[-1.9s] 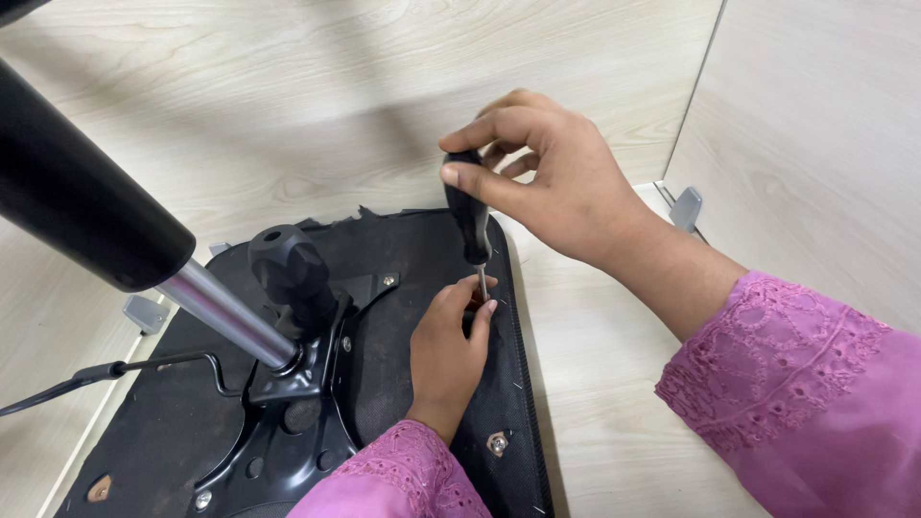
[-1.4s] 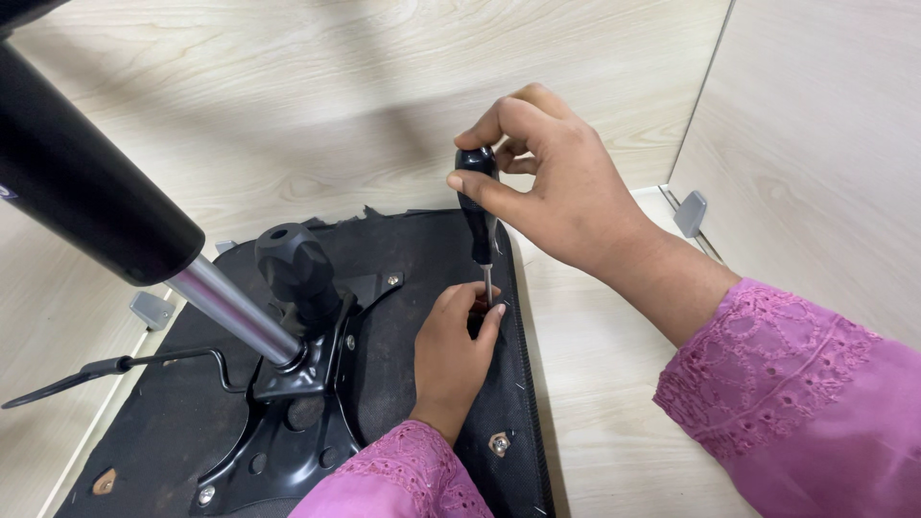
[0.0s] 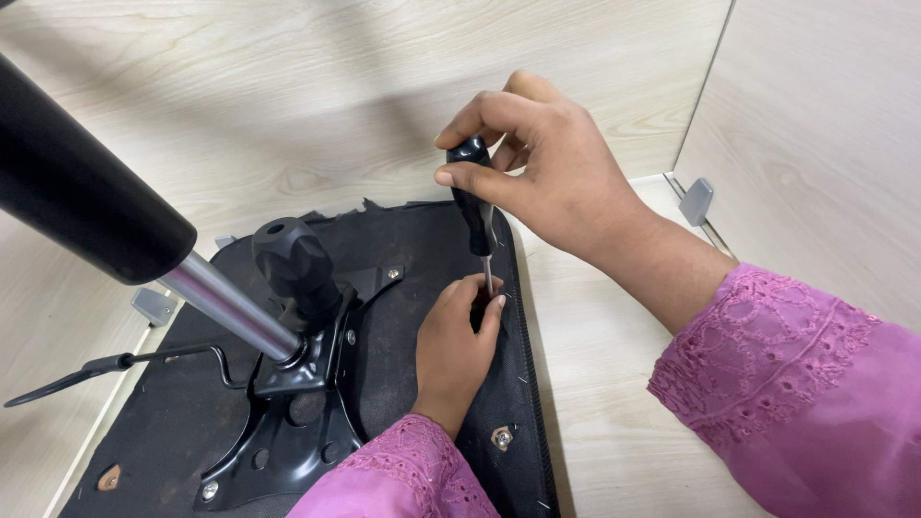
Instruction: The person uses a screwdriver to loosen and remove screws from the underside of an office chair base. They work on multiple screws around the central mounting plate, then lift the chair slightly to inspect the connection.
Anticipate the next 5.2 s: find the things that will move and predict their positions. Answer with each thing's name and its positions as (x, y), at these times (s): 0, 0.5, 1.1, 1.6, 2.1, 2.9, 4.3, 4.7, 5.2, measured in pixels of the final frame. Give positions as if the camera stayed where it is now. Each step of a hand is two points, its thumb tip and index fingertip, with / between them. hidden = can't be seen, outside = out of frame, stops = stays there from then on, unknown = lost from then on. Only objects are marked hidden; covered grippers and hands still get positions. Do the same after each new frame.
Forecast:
black-handled screwdriver: (478, 210) (476, 216) (476, 215) (484, 216) (475, 217) (482, 207) (480, 217) (482, 222) (469, 227)
left hand: (499, 299)/(494, 286) (495, 300)/(494, 282) (492, 294)/(493, 277) (495, 296)/(490, 281) (497, 299)/(495, 279) (499, 305)/(494, 299) (500, 305)/(493, 299) (506, 279)/(479, 269) (484, 283)/(486, 276)
right hand: (448, 179)/(455, 151) (439, 182)/(444, 155) (447, 186)/(456, 158) (457, 182)/(472, 161) (447, 184)/(460, 159) (477, 160)/(463, 121) (467, 160)/(447, 137) (465, 160)/(450, 143) (466, 194)/(453, 138)

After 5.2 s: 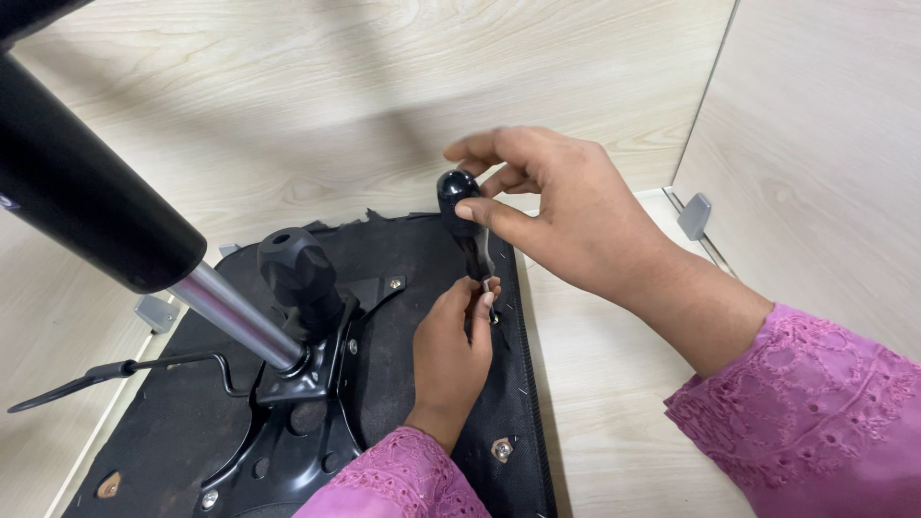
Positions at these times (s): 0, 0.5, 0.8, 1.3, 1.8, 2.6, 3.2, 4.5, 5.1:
black-handled screwdriver: (472, 240) (494, 237) (487, 236) stops
left hand: (486, 295)/(487, 288) (509, 288)/(492, 265) (502, 285)/(494, 265) (506, 283)/(489, 272) (500, 284)/(492, 250) (522, 245)/(485, 211) (494, 241)/(485, 218) (496, 321)/(497, 304) (496, 318)/(493, 303)
right hand: (470, 210)/(458, 156) (474, 205)/(477, 178) (478, 198)/(454, 145) (479, 184)/(447, 143) (476, 185)/(459, 152) (480, 196)/(483, 164) (494, 208)/(433, 190) (476, 183)/(477, 163) (471, 187)/(482, 160)

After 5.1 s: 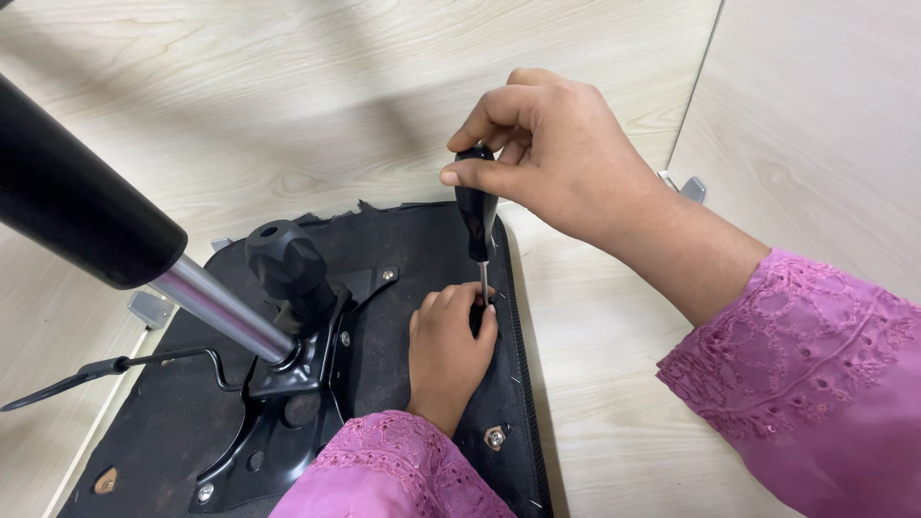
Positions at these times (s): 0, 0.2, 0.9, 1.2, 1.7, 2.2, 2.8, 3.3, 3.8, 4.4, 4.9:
left hand: (488, 309)/(486, 295) (490, 309)/(488, 296) (490, 310)/(486, 298) (490, 310)/(487, 299) (496, 303)/(487, 303) (487, 304)/(489, 295) (517, 202)/(467, 176) (499, 201)/(460, 163) (490, 209)/(438, 182) (507, 216)/(458, 159) (480, 195)/(462, 160)
right hand: (457, 176)/(468, 148) (469, 158)/(438, 132) (472, 160)/(450, 138) (456, 182)/(480, 146) (461, 169)/(434, 142) (446, 193)/(470, 152) (452, 177)/(464, 159) (472, 166)/(436, 137) (439, 182)/(434, 148) (451, 197)/(447, 161) (464, 184)/(439, 137)

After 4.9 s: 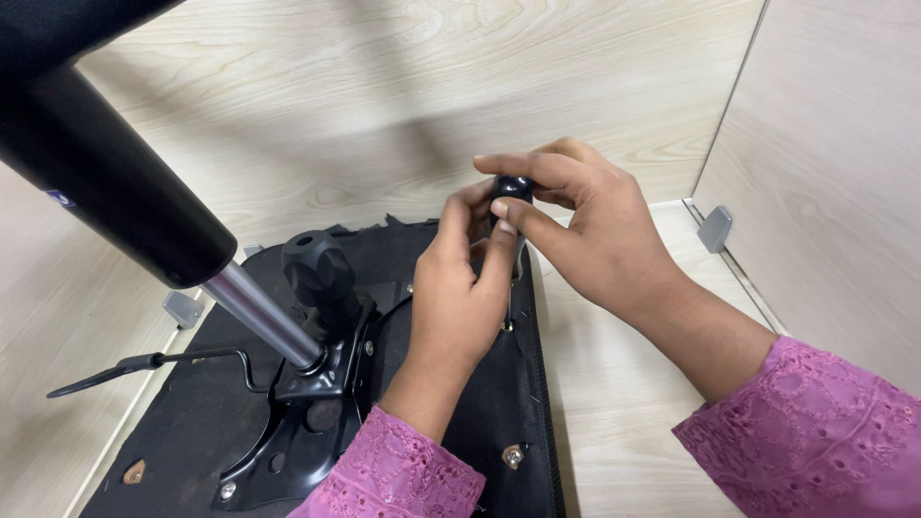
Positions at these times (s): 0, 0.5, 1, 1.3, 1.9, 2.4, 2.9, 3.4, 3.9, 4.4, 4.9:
black-handled screwdriver: (512, 239) (507, 240) (509, 236) (508, 238) (513, 239) (509, 238) (509, 250) (501, 245) (496, 231) (498, 240) (501, 245)
left hand: (514, 219)/(498, 184) (522, 221)/(489, 187) (520, 221)/(480, 189) (536, 221)/(499, 181) (532, 223)/(498, 181) (522, 223)/(489, 175) (545, 236)/(479, 187) (510, 225)/(480, 191) (512, 221)/(475, 184) (517, 224)/(489, 174) (521, 234)/(486, 188)
right hand: (501, 208)/(480, 163) (502, 202)/(478, 180) (510, 191)/(483, 165) (501, 214)/(501, 181) (506, 207)/(505, 178) (505, 215)/(503, 185) (485, 228)/(500, 192) (503, 221)/(477, 182) (515, 208)/(482, 164) (492, 216)/(496, 187) (489, 224)/(493, 195)

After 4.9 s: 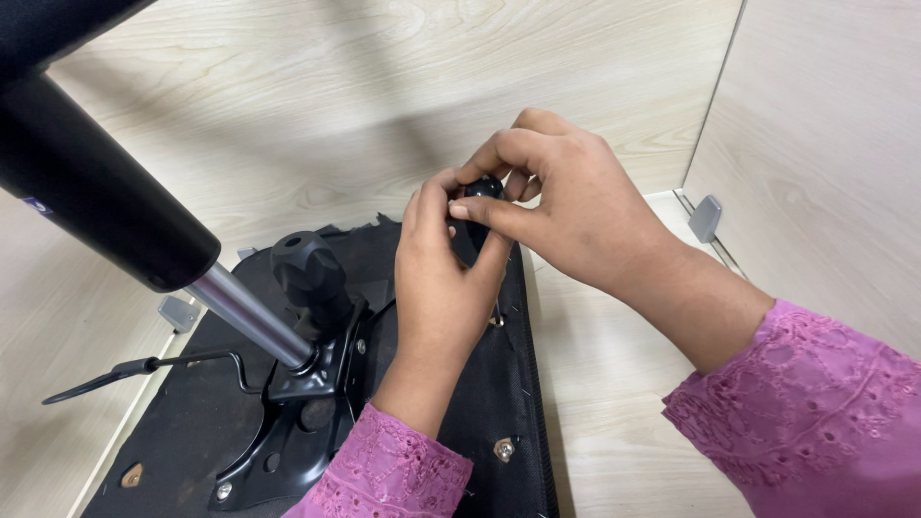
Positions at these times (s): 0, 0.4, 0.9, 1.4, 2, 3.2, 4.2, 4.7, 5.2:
left hand: (504, 224)/(468, 179) (502, 222)/(458, 178) (504, 213)/(452, 178) (510, 217)/(456, 170) (501, 210)/(460, 176) (507, 203)/(465, 166) (508, 217)/(471, 174) (517, 305)/(476, 246) (495, 347)/(488, 323)
right hand: (472, 214)/(476, 186) (468, 219)/(456, 181) (481, 201)/(448, 180) (480, 194)/(450, 175) (479, 196)/(452, 172) (483, 187)/(460, 172) (476, 190)/(456, 163) (499, 181)/(473, 153) (474, 208)/(489, 180)

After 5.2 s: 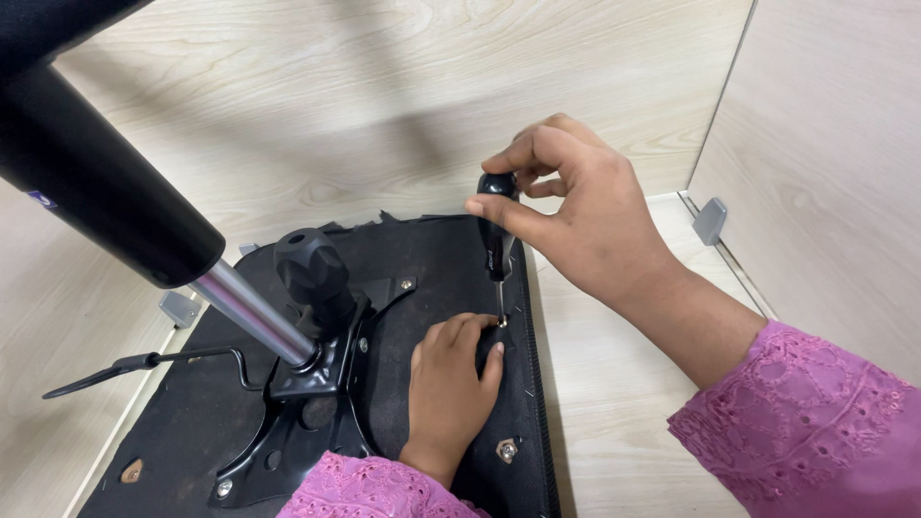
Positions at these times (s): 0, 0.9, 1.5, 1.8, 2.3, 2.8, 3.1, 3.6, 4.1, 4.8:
black-handled screwdriver: (498, 242) (503, 243) (524, 326) (534, 367) (507, 370) (490, 380) (481, 386) (470, 389) (495, 360) (506, 367)
left hand: (497, 347)/(491, 323) (498, 351)/(489, 322) (508, 451)/(491, 392) (500, 448)/(498, 416) (501, 452)/(498, 439) stops
right hand: (479, 206)/(494, 178) (482, 224)/(481, 167) (521, 331)/(527, 220) (530, 370)/(526, 250) (495, 371)/(485, 263) (474, 384)/(459, 269) (474, 390)/(437, 286) (477, 347)/(428, 298) (511, 319)/(481, 280) (465, 322)/(497, 271)

